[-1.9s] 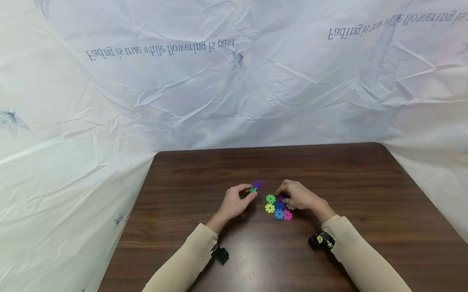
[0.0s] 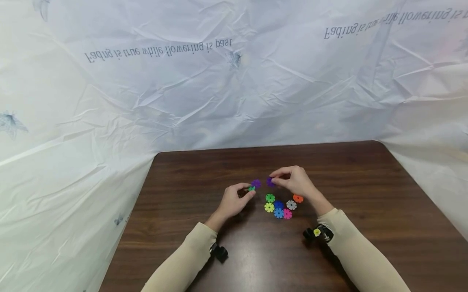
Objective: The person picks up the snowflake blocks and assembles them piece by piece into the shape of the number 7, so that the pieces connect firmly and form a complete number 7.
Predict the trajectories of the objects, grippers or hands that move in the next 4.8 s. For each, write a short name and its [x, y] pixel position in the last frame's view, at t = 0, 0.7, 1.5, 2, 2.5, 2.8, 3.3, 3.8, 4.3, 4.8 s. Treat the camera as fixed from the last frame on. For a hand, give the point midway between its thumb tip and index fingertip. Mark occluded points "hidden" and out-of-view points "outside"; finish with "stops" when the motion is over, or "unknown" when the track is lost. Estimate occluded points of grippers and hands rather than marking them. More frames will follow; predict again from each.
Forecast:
right hand: [274, 181] [271, 177] [267, 179] [267, 179] [266, 180] [266, 179] [265, 180] [264, 180] [265, 180] [274, 176]

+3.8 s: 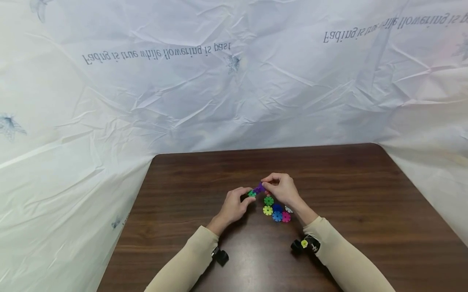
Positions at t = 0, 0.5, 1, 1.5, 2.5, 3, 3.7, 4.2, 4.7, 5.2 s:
orange snowflake block: [296, 202] [296, 202] [296, 202] [296, 202] [296, 202] [295, 200] [297, 201] [296, 199] [289, 194] [279, 186]
right hand: [263, 185] [264, 184] [273, 180] [282, 185] [293, 197] [296, 203] [297, 204] [296, 203] [289, 196] [279, 189]

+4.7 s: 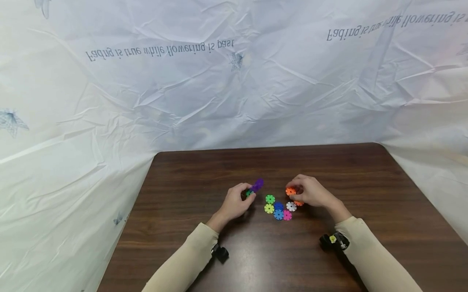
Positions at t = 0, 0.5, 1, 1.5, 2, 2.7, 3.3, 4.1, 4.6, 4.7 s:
orange snowflake block: [291, 191] [281, 184] [274, 182] [270, 181] [267, 182] [266, 185] stops
right hand: [291, 195] [281, 187] [274, 185] [270, 185] [268, 185] [269, 184] [267, 185] [269, 184] [278, 183] [280, 183]

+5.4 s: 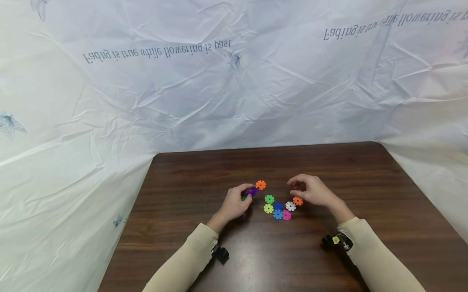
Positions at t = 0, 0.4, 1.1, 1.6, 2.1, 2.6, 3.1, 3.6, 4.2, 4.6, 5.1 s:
orange snowflake block: [298, 200] [298, 200] [298, 201] [298, 201] [298, 200] [293, 194] [287, 188] [283, 185] [274, 184] [271, 183] [270, 184]
right hand: [292, 190] [295, 195] [299, 204] [299, 204] [299, 203] [295, 198] [289, 190] [283, 187] [274, 187] stops

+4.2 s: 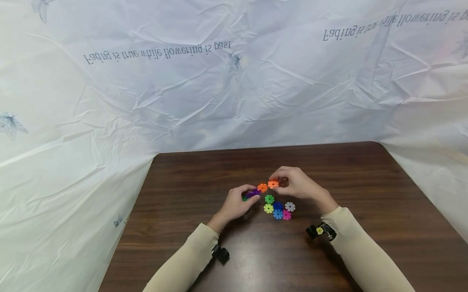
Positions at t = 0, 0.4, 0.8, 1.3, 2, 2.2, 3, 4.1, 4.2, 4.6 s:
orange snowflake block: [273, 184] [271, 183] [270, 184] [269, 185] [268, 187] [267, 187] [264, 185] stops
right hand: [274, 187] [271, 187] [270, 187] [269, 188] [267, 190] [266, 190] [264, 188] [270, 191] [270, 193] [269, 197]

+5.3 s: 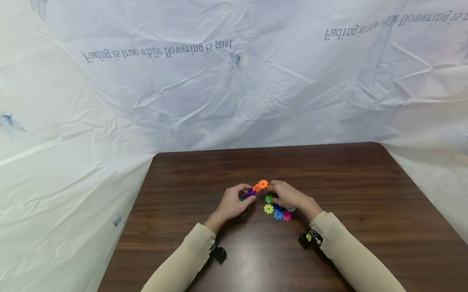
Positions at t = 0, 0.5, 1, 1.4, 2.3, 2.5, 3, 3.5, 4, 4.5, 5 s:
green snowflake block: [269, 199] [271, 195] [272, 185] [272, 181] [269, 181] [269, 181] [268, 182] [268, 184] [268, 183] [266, 182] [260, 182]
right hand: [268, 199] [272, 193] [274, 183] [275, 179] [273, 179] [272, 179] [271, 180] [271, 181] [277, 182] [281, 190] [285, 199]

